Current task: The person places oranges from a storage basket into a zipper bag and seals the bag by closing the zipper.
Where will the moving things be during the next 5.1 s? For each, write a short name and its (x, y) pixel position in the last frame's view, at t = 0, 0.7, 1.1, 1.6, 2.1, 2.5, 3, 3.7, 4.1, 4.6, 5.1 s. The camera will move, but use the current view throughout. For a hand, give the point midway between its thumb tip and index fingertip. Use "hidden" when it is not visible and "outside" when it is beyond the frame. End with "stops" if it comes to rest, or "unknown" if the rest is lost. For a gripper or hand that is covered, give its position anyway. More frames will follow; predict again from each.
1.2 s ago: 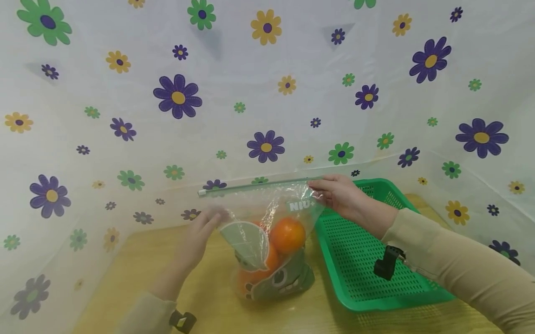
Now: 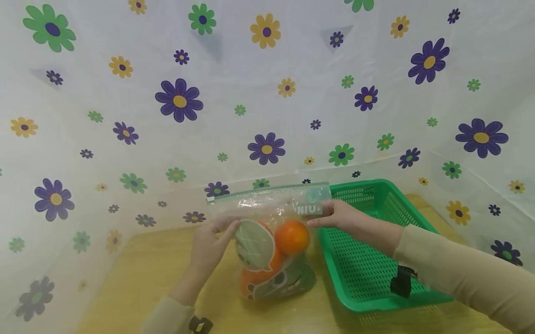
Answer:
clear dinosaur-print zipper bag of oranges: (273, 247) (271, 252) (273, 265) (272, 266) (275, 265) (275, 265) (275, 261) stops
left hand: (234, 217) (226, 217) (226, 227) (228, 222) (236, 222) (242, 226) (239, 233) (254, 239) (249, 237) (250, 239) (245, 237)
right hand: (294, 215) (291, 214) (291, 220) (289, 220) (289, 223) (292, 230) (281, 238) (281, 245) (286, 258) (289, 258) (295, 255)

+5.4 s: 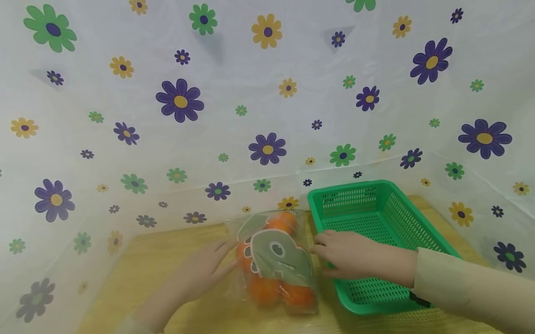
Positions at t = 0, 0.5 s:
left hand: (235, 246) (224, 263)
right hand: (307, 257) (325, 260)

